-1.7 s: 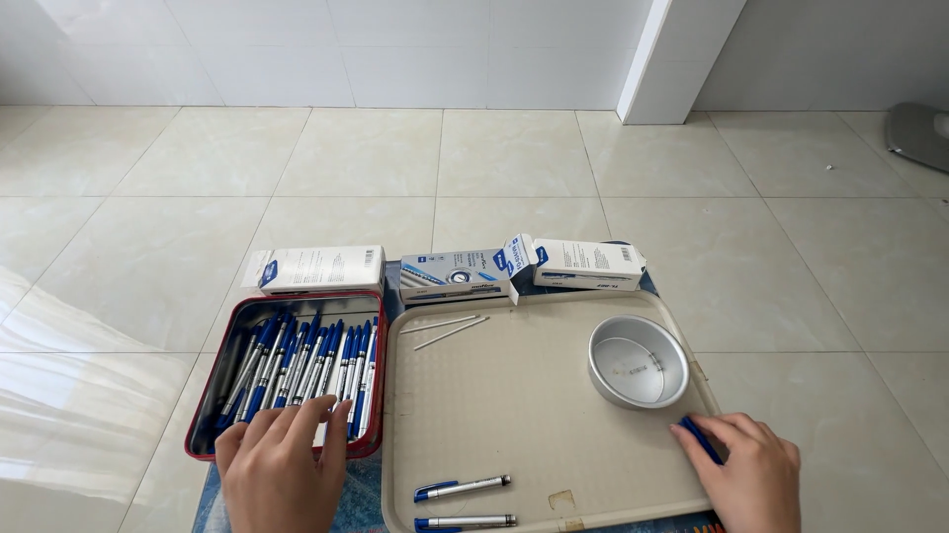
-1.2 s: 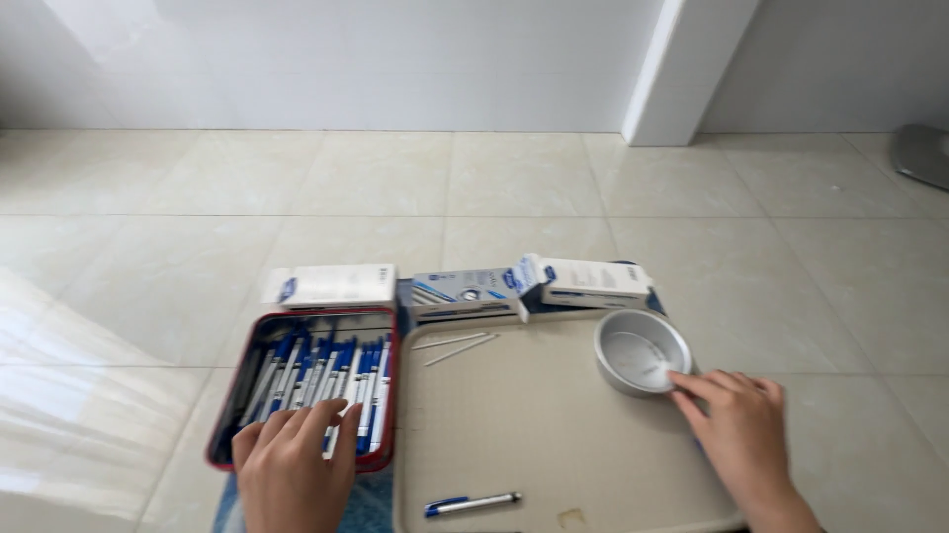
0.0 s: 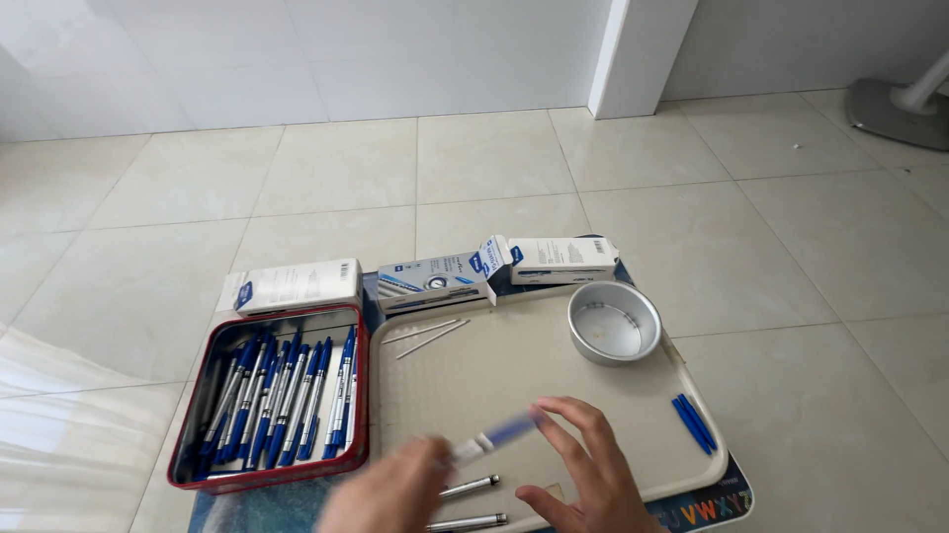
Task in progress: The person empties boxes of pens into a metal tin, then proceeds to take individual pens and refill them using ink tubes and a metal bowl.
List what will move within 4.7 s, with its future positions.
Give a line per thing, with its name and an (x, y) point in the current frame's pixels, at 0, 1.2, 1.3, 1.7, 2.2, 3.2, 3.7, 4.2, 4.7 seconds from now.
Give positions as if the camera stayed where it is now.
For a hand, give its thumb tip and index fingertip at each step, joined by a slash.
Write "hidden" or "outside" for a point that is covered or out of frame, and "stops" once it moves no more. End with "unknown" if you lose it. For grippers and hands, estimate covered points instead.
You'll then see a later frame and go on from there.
silver pen barrel with blue clip: (463, 453) (484, 475) (485, 475) (488, 472) (482, 465) (467, 469) stops
blue pen grip: (512, 429) (534, 459) (535, 461) (532, 450) (529, 438) (539, 447) (534, 450) (537, 439) (538, 440)
left hand: (440, 474)/(431, 460) (485, 472)/(487, 462) (488, 473)/(487, 463) (495, 481)/(484, 455) (486, 460)/(477, 445) (476, 467)/(473, 444) (478, 467)/(471, 444) (473, 472)/(458, 462) (461, 463)/(461, 458)
right hand: (519, 484)/(530, 412) (529, 468)/(522, 452) (531, 467)/(523, 451) (536, 459)/(521, 437) (514, 464)/(520, 436) (521, 459)/(510, 433) (520, 458)/(506, 450) (526, 449)/(512, 441) (528, 447)/(511, 438)

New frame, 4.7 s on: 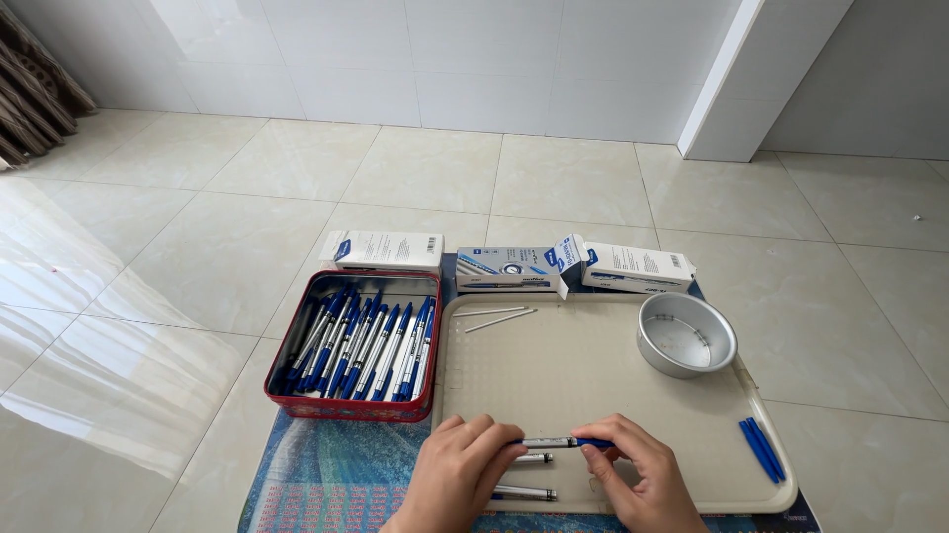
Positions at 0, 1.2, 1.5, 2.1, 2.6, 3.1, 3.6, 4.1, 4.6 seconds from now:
silver pen barrel with blue clip: (534, 443) (480, 427) (505, 455) stops
blue pen grip: (596, 441) (636, 446) (624, 450) (608, 481) (657, 446) (658, 452) (557, 303) (533, 293) (562, 300)
thin white ink tube: hidden (578, 424) (563, 433) (556, 470) (533, 383) (515, 309) (528, 310) (520, 308) (500, 305)
left hand: (520, 445)/(519, 442) (475, 432)/(476, 427) (497, 465)/(495, 460) (532, 467)/(540, 464) (489, 397)/(495, 401) (459, 315)/(471, 330) (485, 335)/(496, 325) (499, 336)/(509, 321) (488, 336)/(492, 324)
right hand: (585, 447)/(568, 435) (598, 444)/(592, 438) (588, 453)/(581, 442) (571, 485)/(562, 463) (618, 447)/(609, 429) (619, 455)/(612, 435) (556, 315)/(549, 307) (543, 304)/(538, 298) (568, 314)/(568, 311)

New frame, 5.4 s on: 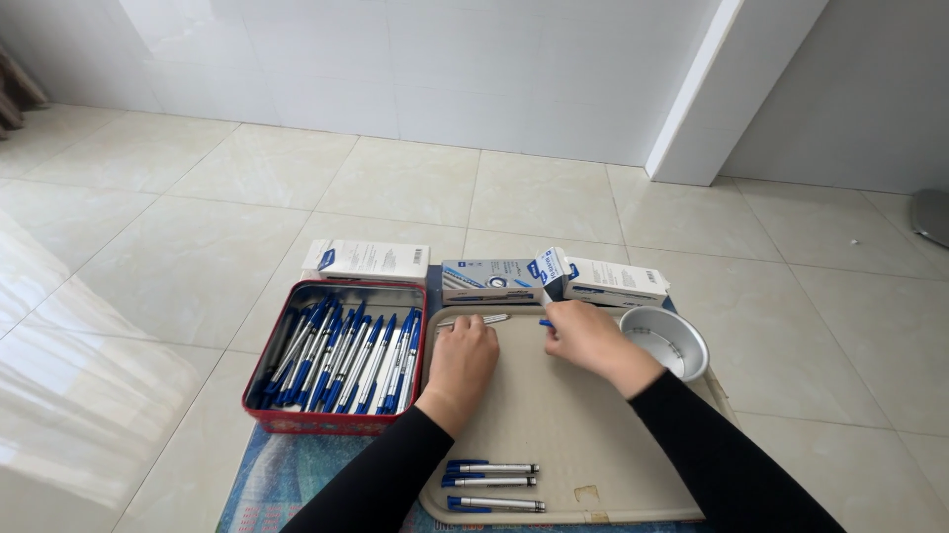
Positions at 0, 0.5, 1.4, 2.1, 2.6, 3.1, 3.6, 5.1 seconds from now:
silver pen barrel with blue clip: hidden hidden hidden (366, 309) (549, 405) (550, 414) (550, 402) (540, 392)
blue pen grip: (549, 324) (722, 354) (726, 452) (738, 484) stops
blue pen grip: hidden hidden hidden (376, 283) (571, 407) (570, 416) (573, 408) (586, 395)
left hand: (475, 350)/(478, 336) (475, 348)/(479, 336) (440, 323)/(451, 321) (365, 315)/(360, 319) (542, 403)/(548, 407) (537, 414)/(543, 414) (538, 396)/(547, 391) (548, 403)/(530, 393)
right hand: (555, 336)/(559, 334) (699, 354)/(702, 367) (706, 451)/(716, 445) (590, 439)/(593, 422) (572, 418)/(565, 411) (565, 423)/(568, 416) (576, 419)/(559, 398) (576, 409)/(573, 391)

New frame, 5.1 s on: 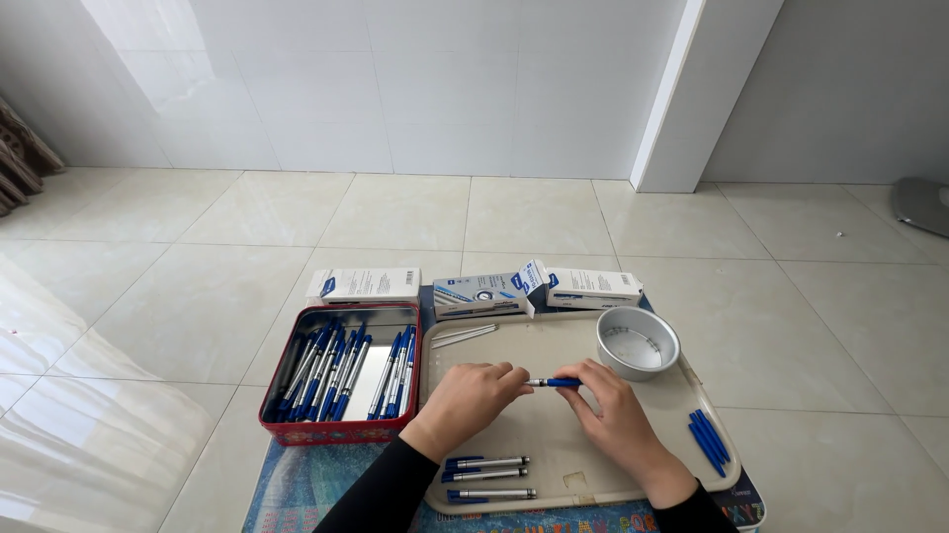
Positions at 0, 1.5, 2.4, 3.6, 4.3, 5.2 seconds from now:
silver pen barrel with blue clip: (522, 383) (522, 387) (524, 388) (476, 458) stops
blue pen grip: (564, 382) (561, 387) (572, 395) (566, 411) (580, 399) (666, 340)
thin white ink tube: hidden hidden hidden (520, 403) (511, 365) (475, 340)
left hand: (530, 393)/(514, 386) (528, 397)/(516, 388) (529, 396)/(517, 389) (522, 412)/(521, 400) (482, 369)/(483, 375) (442, 374)/(449, 354)
right hand: (554, 395)/(551, 379) (547, 406)/(548, 377) (552, 401)/(550, 397) (544, 415)/(537, 406) (557, 398)/(553, 382) (648, 343)/(658, 343)

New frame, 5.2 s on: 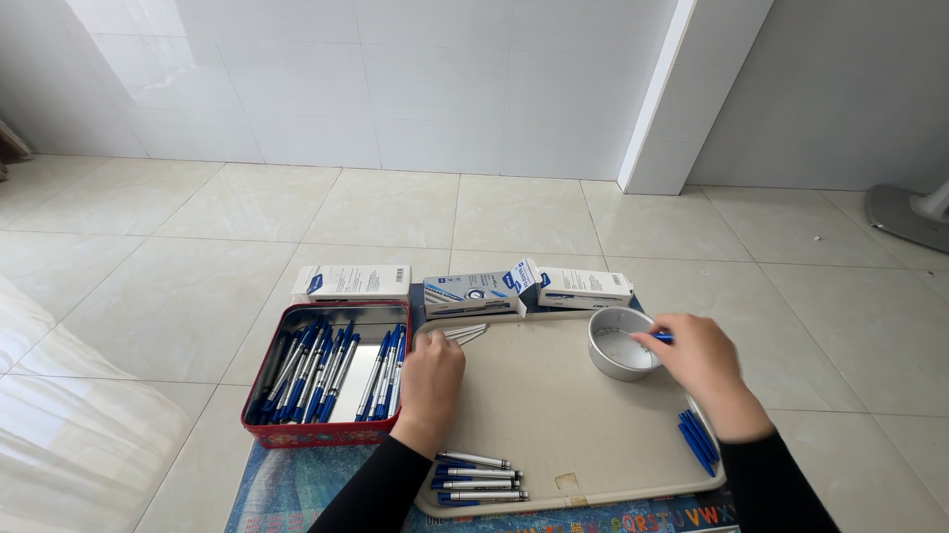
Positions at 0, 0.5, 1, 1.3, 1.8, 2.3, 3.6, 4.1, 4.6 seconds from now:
silver pen barrel with blue clip: hidden hidden hidden (383, 334) (490, 368) stops
blue pen grip: (663, 338) (666, 386) (669, 436) stops
blue pen grip: hidden hidden hidden (396, 318) (526, 365) (522, 371) (531, 366) stops
thin white ink tube: (469, 338) (448, 346) stops
left hand: (434, 372)/(442, 352) (394, 362)/(378, 364) (384, 369)/(379, 372) (376, 326)/(374, 327) (501, 374)/(479, 371) (491, 378)/(489, 376) stops
right hand: (639, 342)/(648, 342) (646, 408)/(658, 426) (636, 402)/(643, 406) (554, 378)/(557, 356) (518, 371)/(510, 364) (515, 377)/(513, 372) (512, 375)/(509, 353) (516, 371)/(505, 363) (516, 377)/(508, 366)

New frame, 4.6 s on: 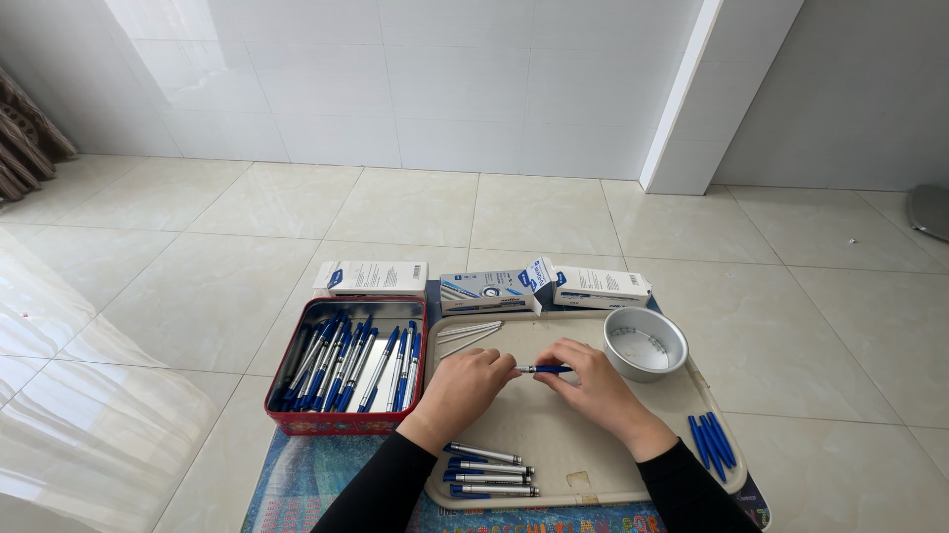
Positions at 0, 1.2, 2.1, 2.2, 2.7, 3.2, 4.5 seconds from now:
silver pen barrel with blue clip: (513, 369) (493, 354) (496, 454) stops
blue pen grip: (553, 369) (576, 355) (550, 381) (551, 379) (565, 372) (628, 342) (712, 415)
thin white ink tube: hidden (540, 345) (523, 380) (525, 378) (519, 368) (493, 345) (473, 336)
left hand: (512, 373)/(508, 370) (494, 360)/(493, 355) (519, 384)/(521, 379) (512, 377)/(515, 379) (497, 369)/(503, 367) (467, 372)/(474, 351) (468, 362)/(471, 349)
right hand: (537, 375)/(528, 364) (561, 354)/(552, 351) (532, 386)/(529, 383) (533, 386)/(527, 378) (546, 371)/(535, 366) (607, 333)/(609, 331) (692, 411)/(690, 416)

